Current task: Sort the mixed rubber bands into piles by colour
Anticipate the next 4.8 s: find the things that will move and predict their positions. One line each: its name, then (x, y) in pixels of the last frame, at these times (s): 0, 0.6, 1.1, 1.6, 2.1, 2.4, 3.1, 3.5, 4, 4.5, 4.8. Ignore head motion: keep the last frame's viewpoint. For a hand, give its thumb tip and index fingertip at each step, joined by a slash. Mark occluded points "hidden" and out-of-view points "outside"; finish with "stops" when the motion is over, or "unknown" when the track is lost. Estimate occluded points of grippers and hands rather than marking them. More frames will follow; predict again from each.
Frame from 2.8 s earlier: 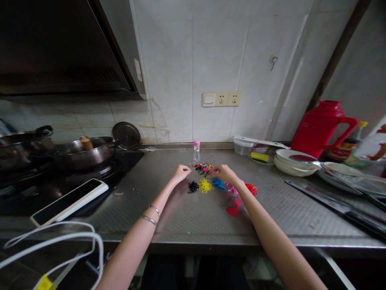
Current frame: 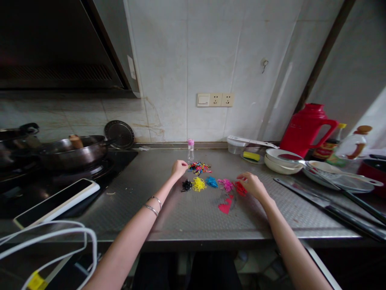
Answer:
yellow rubber band: (188, 167) (199, 179) hidden hidden hidden hidden hidden hidden hidden hidden hidden
red rubber band: hidden hidden hidden hidden (209, 170) (212, 170) (212, 169) (200, 167) (202, 166) (225, 174) hidden
left hand: (188, 166)/(189, 167) (200, 180)/(201, 180) (188, 170)/(191, 170) (186, 169)/(189, 168) (186, 168)/(189, 167) (187, 168)/(189, 166) (191, 168)/(191, 166) (201, 172)/(199, 172) (198, 169)/(194, 176) (191, 164)/(189, 173) (190, 164)/(188, 172)
right hand: (241, 181)/(238, 179) (241, 181)/(238, 180) (242, 181)/(238, 180) (217, 168)/(212, 168) (211, 172)/(208, 173) (213, 171)/(210, 170) (216, 170)/(213, 167) (203, 166)/(199, 163) (206, 165)/(203, 162) (227, 174)/(222, 172) (227, 178)/(224, 176)

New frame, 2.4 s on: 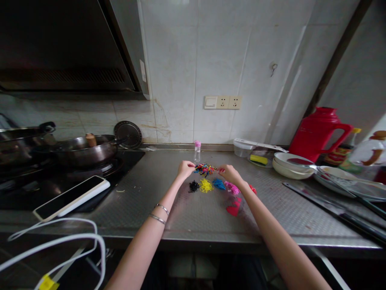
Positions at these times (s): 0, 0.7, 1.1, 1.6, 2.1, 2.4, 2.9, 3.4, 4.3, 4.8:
red rubber band: (219, 172) (219, 171) (207, 168) (210, 167) (232, 176) hidden hidden hidden hidden hidden
left hand: (194, 169)/(196, 167) (198, 169)/(198, 167) (208, 173)/(206, 173) (205, 170)/(201, 177) (199, 165)/(196, 174) (197, 165)/(195, 173) (201, 169)/(196, 176) (199, 168)/(194, 176) (198, 168)/(194, 175) (202, 172)/(202, 172)
right hand: (221, 173)/(217, 172) (224, 172)/(221, 169) (211, 167)/(207, 164) (214, 167)/(210, 163) (234, 176)/(230, 174) (235, 180)/(231, 178) (229, 173)/(225, 172) (227, 173)/(224, 171) (224, 175)/(220, 173) (204, 171)/(200, 168)

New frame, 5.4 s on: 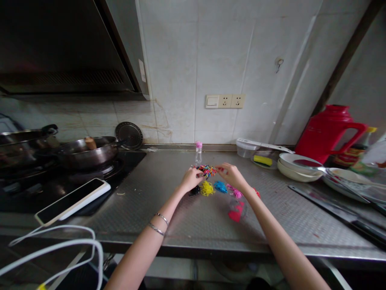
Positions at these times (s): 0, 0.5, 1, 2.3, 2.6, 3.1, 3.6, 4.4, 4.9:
red rubber band: (217, 170) (249, 184) hidden hidden hidden hidden hidden hidden hidden
blue rubber band: hidden hidden hidden hidden hidden (211, 172) (212, 172) (225, 167) (222, 183)
left hand: (205, 177)/(205, 175) (199, 175)/(201, 175) (196, 174)/(196, 173) (207, 171)/(207, 173) (194, 166)/(195, 168) (192, 166)/(193, 168) (190, 166)/(191, 169) (190, 166)/(191, 168) (192, 168)/(193, 170)
right hand: (219, 171)/(215, 169) (252, 183)/(246, 181) (234, 175)/(230, 174) (218, 170)/(216, 168) (214, 171)/(212, 171) (212, 172)/(210, 173) (213, 173)/(210, 172) (227, 167)/(224, 163) (224, 183)/(218, 178)

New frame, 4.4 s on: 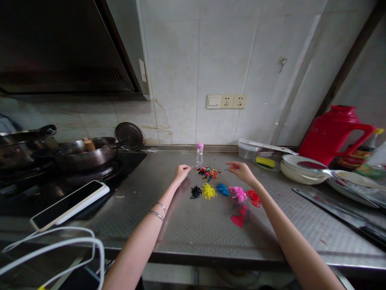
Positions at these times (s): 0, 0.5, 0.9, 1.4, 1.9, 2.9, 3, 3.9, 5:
blue rubber band: (227, 169) (224, 186) hidden hidden hidden hidden hidden hidden hidden
red rubber band: hidden hidden hidden hidden hidden (216, 177) (216, 177) (257, 190) hidden
pink rubber band: hidden hidden hidden hidden hidden hidden hidden (200, 171) (248, 187)
left hand: (191, 168)/(192, 169) (192, 170)/(194, 171) (196, 170)/(197, 172) (200, 190)/(202, 181) (199, 198)/(201, 187) (197, 175)/(199, 175) (198, 173)/(200, 174) (201, 170)/(201, 171) (250, 187)/(249, 186)
right hand: (229, 169)/(226, 165) (226, 185)/(220, 180) (229, 180)/(224, 178) (229, 180)/(224, 178) (229, 181)/(223, 178) (216, 178)/(218, 179) (217, 177)/(218, 179) (260, 190)/(256, 190) (262, 188)/(257, 185)

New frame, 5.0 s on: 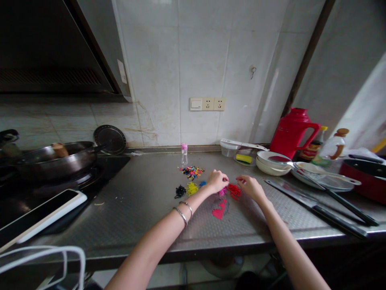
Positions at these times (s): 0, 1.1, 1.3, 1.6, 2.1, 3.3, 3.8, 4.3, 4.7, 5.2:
red rubber band: hidden hidden hidden hidden (200, 172) (234, 186) hidden hidden hidden hidden
red rubber band: hidden hidden hidden hidden hidden hidden hidden hidden (181, 171) (213, 177)
left hand: (229, 182)/(229, 182) (182, 167)/(184, 170) (181, 169)/(182, 171) (180, 169)/(182, 171) (178, 169)/(179, 172) (177, 171)/(179, 172) (181, 171)/(179, 172) (180, 170)/(181, 172) (179, 170)/(181, 172) (213, 178)/(214, 179)
right hand: (240, 183)/(236, 181) (227, 174)/(224, 172) (220, 172)/(217, 171) (209, 172)/(208, 174) (202, 173)/(203, 174) (234, 186)/(234, 188) (235, 183)/(233, 184) (235, 182)/(232, 183) (235, 183)/(232, 183) (224, 182)/(219, 174)

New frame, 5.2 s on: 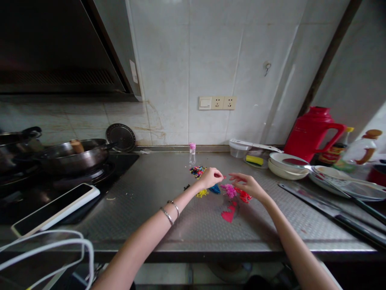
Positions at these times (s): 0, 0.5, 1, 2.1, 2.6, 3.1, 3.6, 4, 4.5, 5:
red rubber band: (223, 178) (230, 183) (243, 186) hidden hidden hidden hidden hidden hidden hidden
red rubber band: hidden hidden hidden (205, 175) (207, 174) (222, 168) (238, 180) hidden hidden hidden
left hand: (223, 179)/(223, 179) (229, 184)/(231, 185) (198, 168)/(199, 169) (186, 170)/(188, 171) (186, 173)/(188, 174) (186, 174)/(188, 175) (185, 174)/(187, 175) (185, 174)/(188, 175) (196, 174)/(196, 173) (199, 173)/(199, 170)
right hand: (234, 183)/(229, 175) (233, 185)/(230, 186) (247, 186)/(241, 184) (207, 176)/(207, 177) (210, 174)/(210, 176) (223, 169)/(222, 169) (239, 181)/(236, 182) (241, 180)/(239, 181) (240, 179)/(237, 180) (239, 179)/(235, 179)

